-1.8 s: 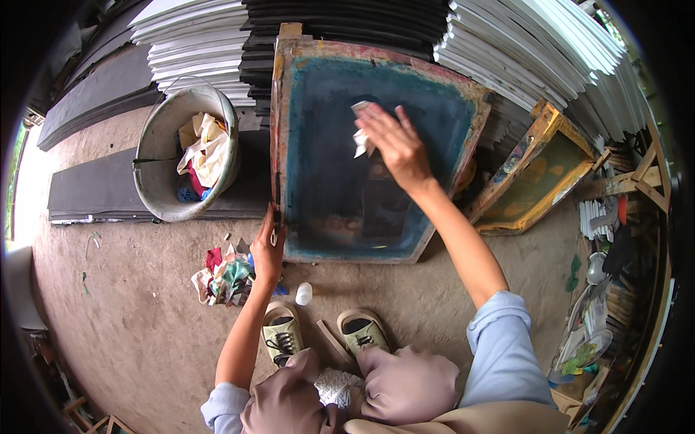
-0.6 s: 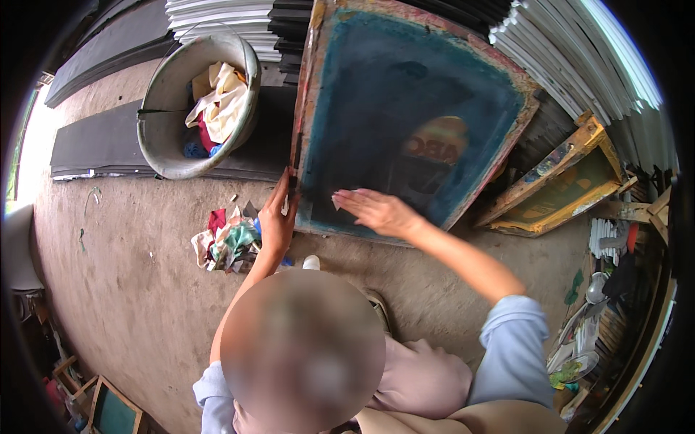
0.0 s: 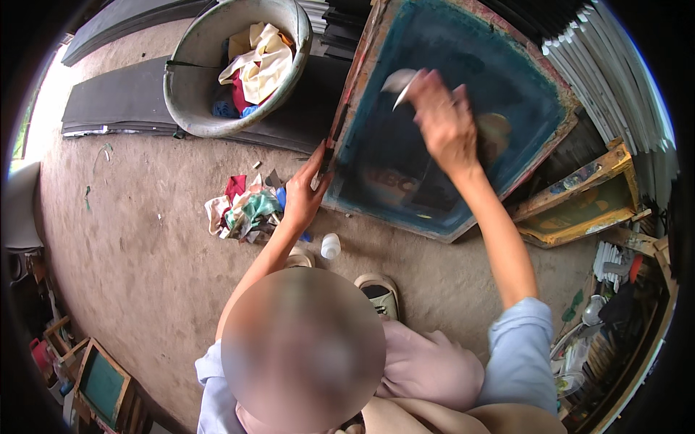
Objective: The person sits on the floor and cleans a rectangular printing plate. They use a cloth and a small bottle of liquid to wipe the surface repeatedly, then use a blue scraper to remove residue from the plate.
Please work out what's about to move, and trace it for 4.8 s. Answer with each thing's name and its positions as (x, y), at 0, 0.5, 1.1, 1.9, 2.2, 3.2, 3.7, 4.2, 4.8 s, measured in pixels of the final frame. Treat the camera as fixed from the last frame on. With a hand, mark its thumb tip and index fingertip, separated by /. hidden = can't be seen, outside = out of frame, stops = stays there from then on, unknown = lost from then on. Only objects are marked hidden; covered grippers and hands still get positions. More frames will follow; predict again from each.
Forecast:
white wiping cloth: (402, 85) (454, 73) (427, 100) (589, 271) (579, 267) (300, 224) (340, 208) (333, 211) (327, 229)
left hand: (328, 175)/(322, 142) (339, 200)/(329, 159) (340, 201)/(330, 159) (583, 300)/(601, 239) (583, 272)/(573, 251) (297, 234)/(286, 226) (329, 220)/(324, 196) (327, 229)/(312, 199) (318, 218)/(318, 203)
right hand: (410, 127)/(406, 95) (434, 127)/(444, 96) (419, 144)/(427, 119) (607, 276)/(601, 256) (606, 277)/(594, 266) (321, 209)/(309, 205) (355, 224)/(347, 208) (348, 218)/(345, 194) (337, 225)/(333, 207)

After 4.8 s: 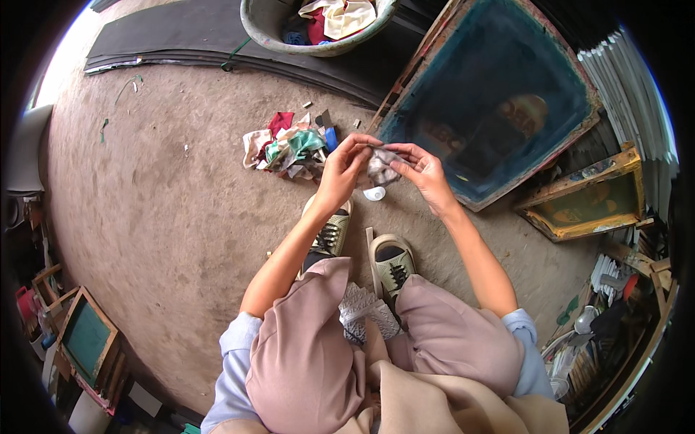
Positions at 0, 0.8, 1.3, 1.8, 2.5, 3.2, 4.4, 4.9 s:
white wiping cloth: (381, 166) (408, 157) (402, 185) (401, 185) (400, 188) (489, 117) (418, 135) (412, 125)
small plastic bottle: (375, 193) (375, 193) (375, 192) (382, 187) (389, 187) (378, 198) (378, 193) (378, 190)
left hand: (375, 153)/(376, 140) (343, 155)/(336, 149) (371, 206)/(380, 180) (377, 199)/(377, 178) (381, 202)/(380, 180) (372, 212)/(386, 192) (380, 212)/(385, 175) (389, 209)/(363, 150)
right hand: (393, 162)/(388, 147) (425, 155)/(421, 152) (408, 180)/(404, 176) (407, 181)/(399, 177) (408, 186)/(399, 179) (453, 140)/(453, 117) (431, 135)/(425, 133) (427, 127)/(423, 125)

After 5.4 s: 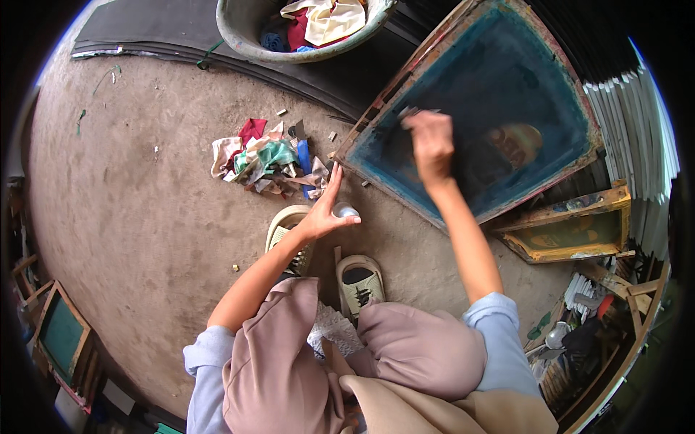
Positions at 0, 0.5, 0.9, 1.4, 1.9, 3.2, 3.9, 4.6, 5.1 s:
white wiping cloth: (415, 113) (407, 131) (430, 137) (428, 142) (399, 192) (404, 199) stops
stained whitish rag: (315, 177) (315, 177) (315, 177) (315, 177) (315, 177) (349, 164) (407, 149) (403, 126) (438, 89)
left hand: (361, 224)/(338, 165) (359, 222)/(339, 164) (358, 225)/(337, 168) (343, 208)/(330, 168) (313, 187)/(311, 170) (343, 168)/(337, 162) (359, 157)/(358, 114) (355, 151)/(358, 111) (353, 151)/(357, 113)
right hand: (412, 135)/(406, 129) (420, 150)/(417, 147) (431, 156)/(428, 152) (427, 161)/(425, 152) (404, 200)/(401, 194) (358, 174)/(359, 164) (421, 140)/(420, 143) (414, 124)/(406, 118) (431, 109)/(427, 100)

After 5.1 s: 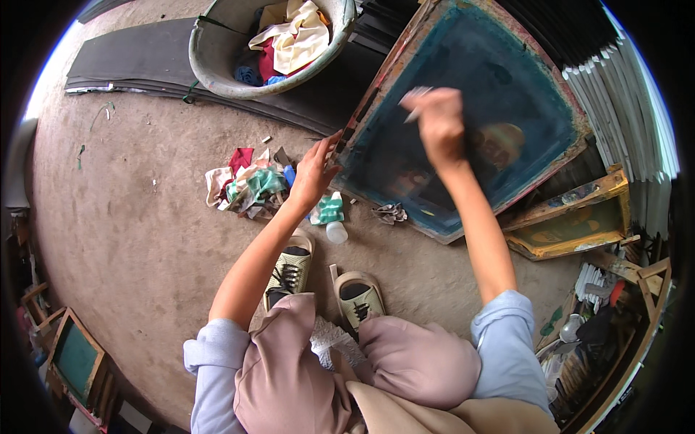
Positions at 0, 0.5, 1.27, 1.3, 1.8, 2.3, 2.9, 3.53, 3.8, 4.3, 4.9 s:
stained whitish rag: (414, 101) (446, 61) (474, 80) (492, 76) (435, 146) (406, 139) (422, 104) (499, 118) (412, 187) (389, 186) (434, 253)
left hand: (341, 170)/(341, 133) (341, 170)/(341, 133) (336, 169)/(335, 133) (336, 169)/(336, 134) (334, 169)/(334, 137) (333, 169)/(333, 138) (334, 169)/(334, 136) (333, 170)/(332, 137) (328, 170)/(326, 138) (332, 171)/(332, 141) (420, 230)/(425, 197)
right hand: (411, 121)/(405, 113) (436, 78)/(430, 72) (472, 90)/(466, 78) (473, 90)/(469, 79) (434, 157)/(434, 150) (412, 134)/(406, 130) (426, 120)/(419, 116) (471, 127)/(473, 118) (414, 184)/(408, 182) (389, 197)/(384, 193) (440, 223)/(436, 210)

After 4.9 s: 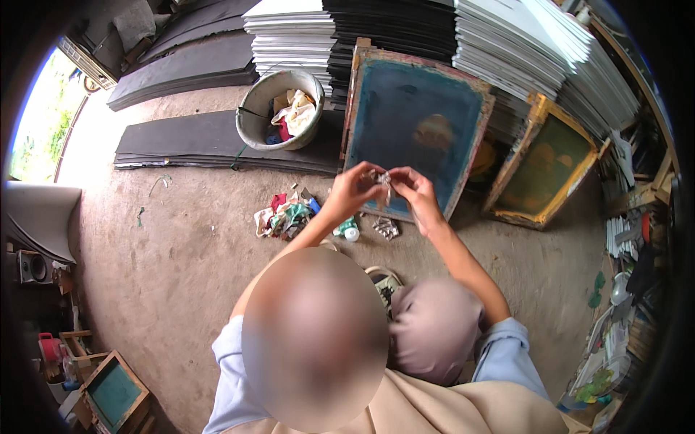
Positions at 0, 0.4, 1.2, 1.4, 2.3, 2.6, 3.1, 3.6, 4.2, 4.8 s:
white wiping cloth: (386, 228) (386, 228) (362, 218) (315, 198) stops
stained whitish rag: (380, 181) (361, 193) (328, 228) (321, 223) (348, 217) (352, 219) (392, 206) (384, 230) (375, 237) (396, 215)
left hand: (383, 187)/(379, 169) (357, 188)/(348, 186) (326, 229)/(322, 228) (316, 225)/(312, 223) (339, 216)/(332, 212) (343, 216)/(334, 212) (360, 248)/(357, 224) (363, 245)/(362, 228) (360, 244)/(356, 228) (366, 242)/(365, 226)
right hand: (393, 179)/(388, 174) (414, 197)/(409, 199) (370, 221)/(373, 217) (330, 209)/(330, 197) (354, 210)/(355, 190) (351, 224)/(351, 204) (389, 206)/(393, 204) (382, 225)/(379, 226) (380, 228)/(372, 229) (408, 206)/(405, 207)

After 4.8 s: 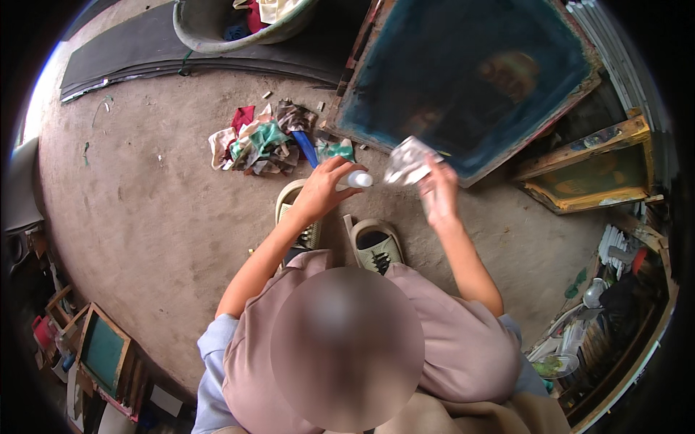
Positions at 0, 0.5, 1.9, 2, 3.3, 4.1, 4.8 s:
small plastic bottle: (356, 179) (350, 189) stops
stained whitish rag: (409, 161) (437, 114) (465, 95) (465, 96) (407, 116) (420, 132) (414, 140)
left hand: (360, 191)/(363, 168) (355, 202)/(361, 182) (358, 208)/(356, 183) (358, 208)/(356, 184) (347, 149)/(325, 116) (358, 120)/(340, 81) (357, 119)/(340, 81)
right hand: (429, 154)/(424, 152) (415, 144)/(410, 112) (447, 107)/(451, 92) (447, 107)/(450, 92) (409, 128)/(402, 127) (417, 141)/(412, 137) (418, 141)/(418, 139)

